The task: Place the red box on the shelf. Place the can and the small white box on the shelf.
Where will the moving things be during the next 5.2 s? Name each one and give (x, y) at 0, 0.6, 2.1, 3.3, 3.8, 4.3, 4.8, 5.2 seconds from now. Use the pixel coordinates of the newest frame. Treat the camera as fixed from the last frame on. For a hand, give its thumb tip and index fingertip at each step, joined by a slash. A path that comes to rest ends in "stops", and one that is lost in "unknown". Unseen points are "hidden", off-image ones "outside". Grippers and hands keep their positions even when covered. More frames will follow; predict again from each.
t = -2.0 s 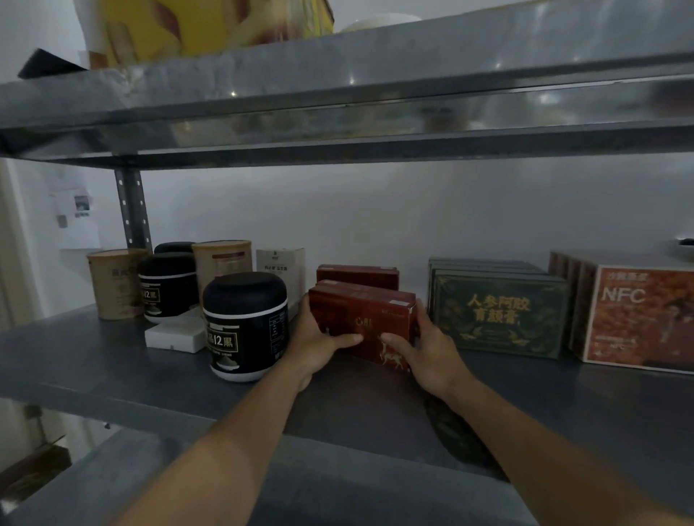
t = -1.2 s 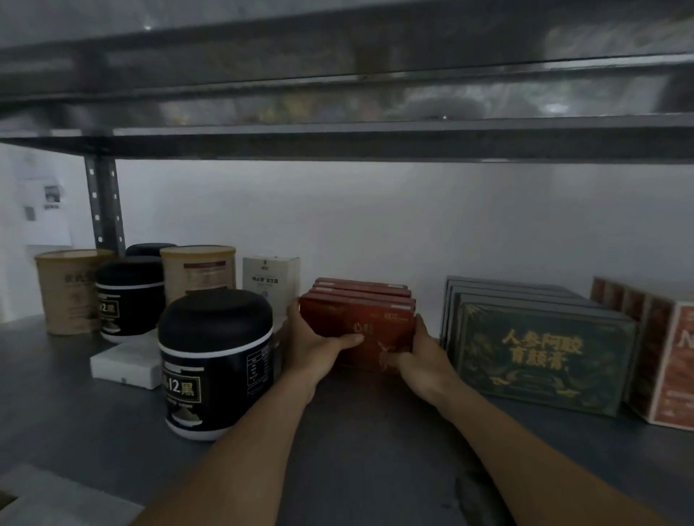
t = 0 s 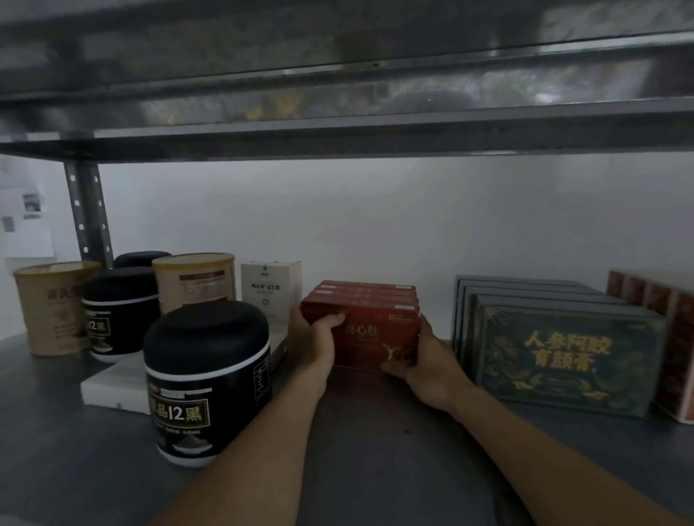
red box pack with gold deer: (362, 335) (360, 334) (382, 329) stops
black jar with white rings: (207, 382) (207, 382) (174, 374) (34, 337) (12, 344) (22, 345) (13, 340) outside
beige can with yellow lid: (53, 308) (53, 308) (53, 308) (53, 308) (50, 307) outside outside outside
left hand: (343, 316)/(323, 300) (336, 333)/(312, 313) (31, 439)/(17, 408) (30, 331)/(17, 287) (46, 333)/(39, 288) outside outside outside
right hand: (382, 364)/(399, 312) (386, 362)/(410, 329) (111, 426)/(228, 329) outside/(80, 308) outside/(70, 299) outside/(70, 299) outside/(87, 294) outside/(5, 294)

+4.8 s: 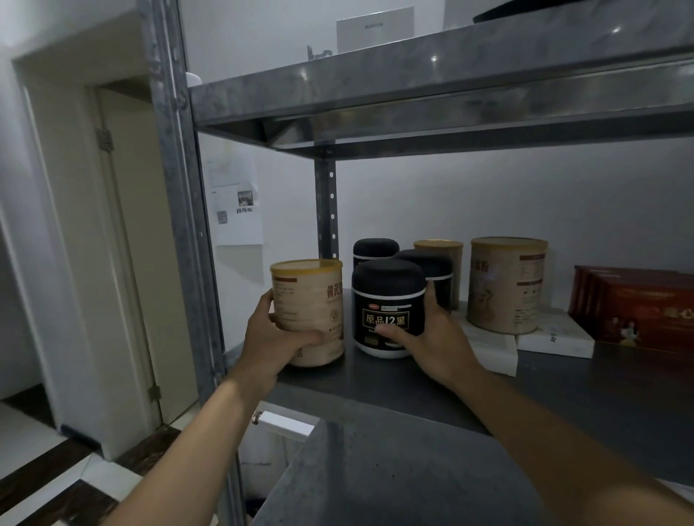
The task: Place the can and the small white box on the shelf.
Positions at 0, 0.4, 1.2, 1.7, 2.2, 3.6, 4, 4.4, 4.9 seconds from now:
black jar with white rings: (388, 308) (403, 310) (389, 308) (382, 307) (380, 307) (395, 316) stops
black jar with white rings: (433, 271) (433, 271) (433, 271) (433, 271) (433, 271) (414, 261) (385, 258) (362, 270) (353, 271)
beige can with yellow lid: (308, 312) (340, 330) (522, 347) (568, 340) (596, 333) (624, 342) stops
left hand: (327, 340)/(291, 292) (363, 380)/(326, 305) (434, 324)/(368, 264) (418, 330)/(365, 272) (417, 332)/(367, 273) (331, 267)/(348, 279) (335, 255)/(361, 269) (329, 260)/(344, 265) (320, 258)/(343, 263)
right hand: (375, 323)/(417, 272) (397, 317)/(416, 268) (532, 325)/(566, 272) (556, 312)/(650, 274) (575, 308)/outside (422, 247)/(437, 252) (418, 256)/(392, 270) (412, 245)/(383, 263) (400, 258)/(378, 271)

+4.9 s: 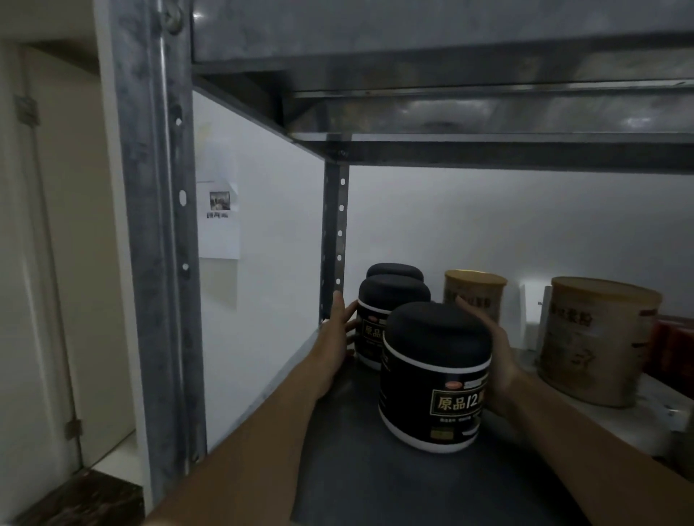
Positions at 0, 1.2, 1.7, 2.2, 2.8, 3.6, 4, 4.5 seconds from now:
black jar with white rings: (436, 375) (399, 377) (388, 370) stops
black jar with white rings: (385, 312) (402, 305) stops
beige can with yellow lid: (597, 341) (597, 341) (597, 341) (597, 341) (608, 336) (504, 314) (485, 328) (487, 345)
left hand: (339, 292)/(362, 297) (407, 411)/(372, 340) (400, 394)/(357, 325) (380, 412)/(354, 392) (578, 422)/(536, 374) (485, 319)/(477, 298) (478, 328)/(447, 301) (486, 346)/(457, 310)
right hand: (460, 302)/(445, 324) (450, 349)/(423, 343) (426, 369)/(411, 338) (503, 383)/(536, 354) (569, 351)/(643, 327) (494, 318)/(505, 298) (489, 328)/(493, 298) (501, 337)/(496, 318)

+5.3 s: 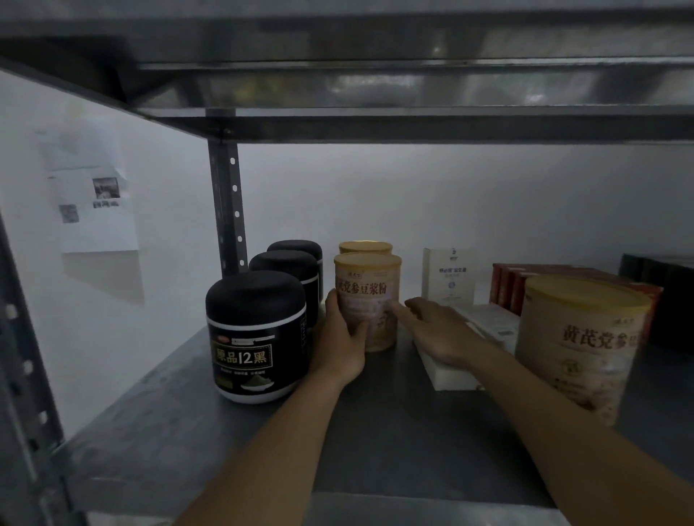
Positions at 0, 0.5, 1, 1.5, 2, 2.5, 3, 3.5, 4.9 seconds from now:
beige can with yellow lid: (580, 347) (580, 347) (569, 346) (482, 321) (372, 335) (369, 336) (374, 333) (371, 333) (382, 335)
beige can with yellow lid: (367, 302) (370, 275) stops
small white box: (448, 370) (448, 370) (448, 370) (448, 370) (448, 370) (448, 370) (448, 370) (448, 370) (517, 378)
left hand: (371, 315)/(346, 282) (404, 357)/(392, 331) (405, 408)/(386, 378) (399, 406)/(374, 368) (399, 395)/(350, 333) (365, 373)/(340, 317) (378, 377)/(338, 305) (364, 373)/(334, 301) (485, 400)/(459, 347)
right hand: (387, 296)/(400, 305) (488, 337)/(544, 291) (543, 352)/(613, 321) (454, 340)/(518, 283) (340, 349)/(397, 299) (374, 345)/(414, 296) (390, 344)/(400, 308) (388, 351)/(401, 320) (531, 407)/(522, 349)

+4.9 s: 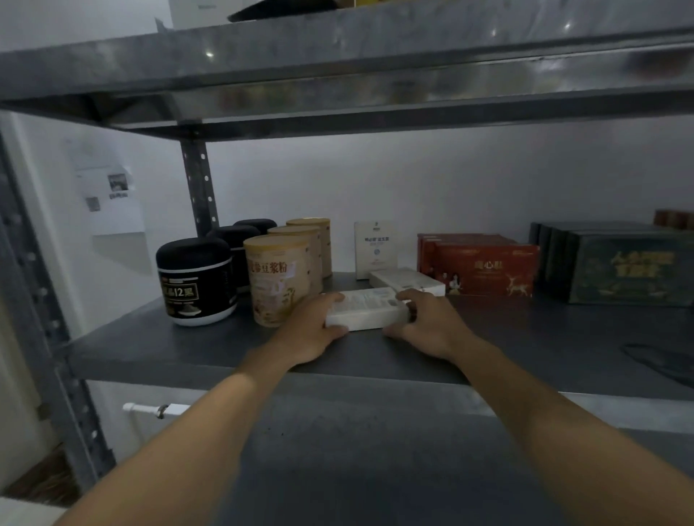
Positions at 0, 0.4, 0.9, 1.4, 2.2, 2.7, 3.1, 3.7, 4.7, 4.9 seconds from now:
small white box: (365, 308) (371, 287) (372, 292) (389, 278) (455, 256) (466, 255) (469, 251) (446, 260) stops
small white box: (409, 282) (409, 282) (409, 282) (409, 282) (409, 282) (414, 293) (399, 280) (382, 270) (378, 268) (382, 275)
left hand: (350, 326)/(344, 292) (344, 291)/(344, 283) (348, 293)/(340, 272) (367, 258)/(361, 234) (381, 280)/(380, 264) (423, 310)/(405, 272) (407, 283)/(398, 266) (369, 251)/(367, 251) (376, 245)/(349, 221) (379, 254)/(365, 237)
right hand: (380, 330)/(396, 295) (394, 298)/(404, 266) (389, 280)/(406, 250) (397, 304)/(417, 279) (442, 281)/(461, 261) (452, 275)/(475, 261) (451, 273)/(474, 259) (436, 285)/(451, 267) stops

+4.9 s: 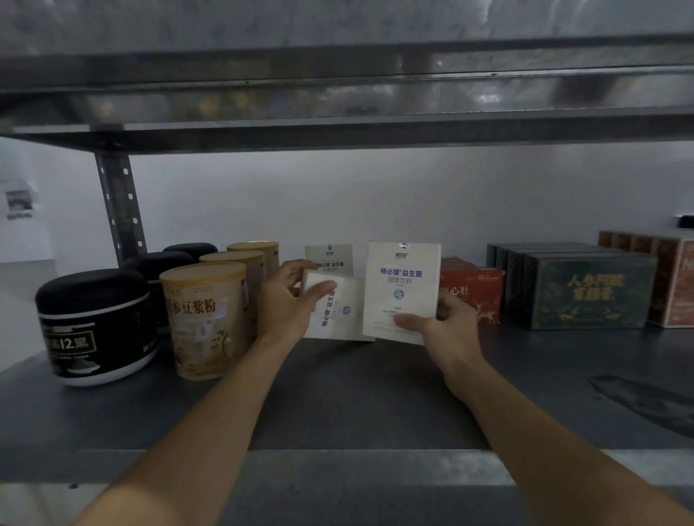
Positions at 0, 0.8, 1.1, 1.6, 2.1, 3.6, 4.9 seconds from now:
small white box: (401, 292) (393, 299) (384, 308) (370, 314) (336, 306) (331, 289) (330, 291)
small white box: (335, 307) (338, 292) (340, 294) (329, 302) (335, 260) (329, 252) (327, 253)
left hand: (330, 284)/(314, 265) (323, 275)/(311, 262) (322, 271)/(308, 256) (345, 283)/(333, 262) (335, 320)/(322, 284) (342, 316)/(326, 275) (335, 305)/(326, 277)
right hand: (395, 318)/(411, 293) (389, 327)/(403, 298) (384, 334)/(396, 309) (370, 335)/(375, 303) (352, 329)/(352, 297) (330, 326)/(337, 278) (335, 312)/(338, 282)

